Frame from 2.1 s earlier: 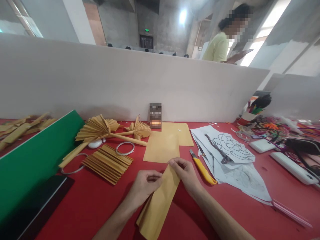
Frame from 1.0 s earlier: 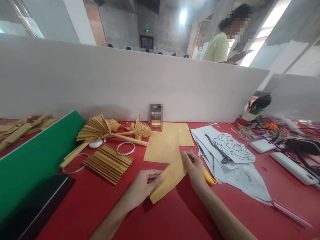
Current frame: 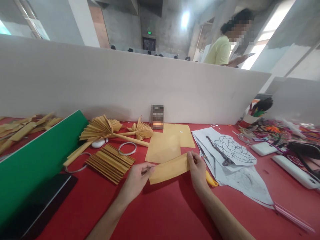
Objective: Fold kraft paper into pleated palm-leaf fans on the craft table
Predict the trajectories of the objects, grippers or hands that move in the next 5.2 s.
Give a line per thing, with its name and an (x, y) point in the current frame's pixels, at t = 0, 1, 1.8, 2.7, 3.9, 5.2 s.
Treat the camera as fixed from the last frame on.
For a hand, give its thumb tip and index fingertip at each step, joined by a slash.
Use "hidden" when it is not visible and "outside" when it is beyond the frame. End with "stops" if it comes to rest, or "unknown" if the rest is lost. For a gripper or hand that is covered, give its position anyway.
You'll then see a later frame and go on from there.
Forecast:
pleated kraft paper strip: (170, 169) (172, 175) (165, 175) (165, 169) (167, 173) (154, 176)
right hand: (189, 153)/(186, 157) (167, 169)/(163, 172) (172, 166)/(170, 171) (185, 153)/(183, 157) (197, 162)/(191, 165) (156, 166)/(156, 170)

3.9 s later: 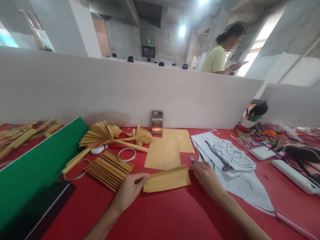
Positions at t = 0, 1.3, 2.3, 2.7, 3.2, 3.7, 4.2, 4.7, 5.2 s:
pleated kraft paper strip: (167, 180) (154, 183) (148, 202) (146, 208) (147, 208) (147, 204) (165, 178) (160, 175) (160, 179)
left hand: (150, 176)/(153, 176) (154, 175)/(158, 171) (157, 181)/(161, 179) (155, 178)/(158, 186) (154, 177)/(157, 188) (158, 182)/(160, 185) (155, 184)/(158, 180) (149, 178)/(150, 177) (150, 176)/(152, 177)
right hand: (197, 168)/(191, 171) (155, 172)/(155, 177) (162, 169)/(162, 174) (156, 175)/(159, 178) (156, 175)/(156, 179) (162, 168)/(162, 175) (182, 156)/(180, 158) (170, 167)/(165, 161) (166, 173)/(162, 179)

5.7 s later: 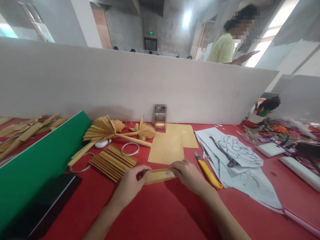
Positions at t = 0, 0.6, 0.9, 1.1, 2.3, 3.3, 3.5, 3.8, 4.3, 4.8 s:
pleated kraft paper strip: (164, 175) (163, 179) (161, 180) (159, 174) (163, 200) (166, 201) (170, 200) (169, 198) (169, 201) (157, 199)
left hand: (151, 172)/(153, 172) (150, 182)/(155, 183) (154, 175)/(158, 172) (143, 160)/(153, 160) (157, 171)/(150, 178) (161, 175)/(164, 173) (159, 173)/(160, 177) (159, 171)/(159, 171) (162, 175)/(163, 170) (166, 180)/(167, 169)
right hand: (172, 168)/(170, 172) (173, 178)/(170, 179) (165, 176)/(162, 177) (165, 169)/(163, 173) (159, 178)/(159, 181) (163, 180)/(156, 187) (165, 176)/(158, 184) (165, 177)/(161, 180) (163, 178)/(161, 175) (167, 168)/(168, 173)

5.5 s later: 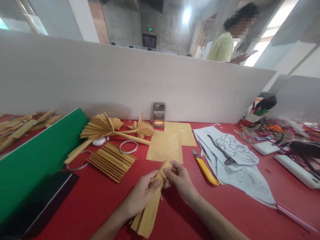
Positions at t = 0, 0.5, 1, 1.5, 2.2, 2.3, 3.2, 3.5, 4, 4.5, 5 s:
pleated kraft paper strip: (152, 200) (150, 200) (150, 201) (148, 204) (148, 204) (149, 204) (146, 205) (146, 205) (146, 206) (150, 199) (159, 188)
left hand: (164, 178)/(170, 173) (162, 174)/(167, 173) (162, 172)/(164, 182) (161, 172)/(161, 186) (162, 171)/(163, 184) (161, 171)/(163, 184) (161, 171)/(161, 184) (162, 171)/(163, 180) (163, 175)/(167, 180) (164, 177)/(169, 178) (163, 179)/(167, 183)
right hand: (165, 168)/(165, 170) (163, 170)/(164, 167) (165, 169)/(169, 176) (163, 169)/(168, 177) (161, 173)/(161, 172) (162, 173)/(161, 169) (163, 170)/(168, 176) (163, 170)/(168, 177) (162, 171)/(163, 173) (167, 165)/(168, 170) (176, 157)/(176, 163)

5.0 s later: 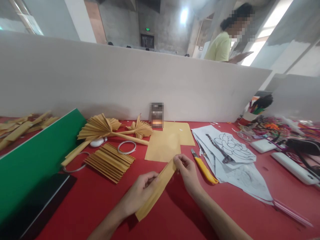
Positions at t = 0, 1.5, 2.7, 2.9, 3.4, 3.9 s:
pleated kraft paper strip: (158, 188) (163, 163) (162, 163) (161, 167) (165, 175) (166, 179)
left hand: (161, 178)/(165, 182) (149, 167)/(147, 163) (145, 163)/(145, 164) (146, 165)/(146, 165) (154, 170)/(155, 171) (154, 174)/(155, 176)
right hand: (175, 157)/(174, 163) (184, 153)/(182, 161) (184, 154)/(183, 161) (179, 159)/(177, 155) (161, 172)/(158, 174) (161, 174)/(159, 177)

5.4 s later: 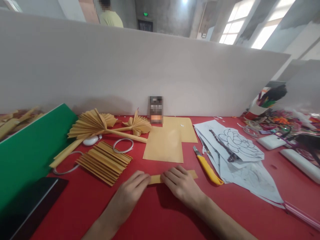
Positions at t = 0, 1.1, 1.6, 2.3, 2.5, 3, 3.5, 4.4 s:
pleated kraft paper strip: (164, 178) (163, 178) (162, 179) (172, 178) (174, 177) (164, 179) (162, 179) (162, 174)
left hand: (146, 184)/(155, 180) (139, 186)/(152, 180) (148, 188)/(153, 177) (162, 195)/(169, 173) (161, 198)/(166, 174) (150, 200)/(155, 176) (144, 200)/(149, 179) (158, 168)/(158, 168)
right hand: (167, 179)/(162, 181) (169, 181)/(162, 175) (173, 186)/(164, 176) (187, 183)/(177, 173) (191, 181)/(182, 171) (161, 195)/(174, 171) (176, 192)/(176, 170) (173, 167)/(170, 170)

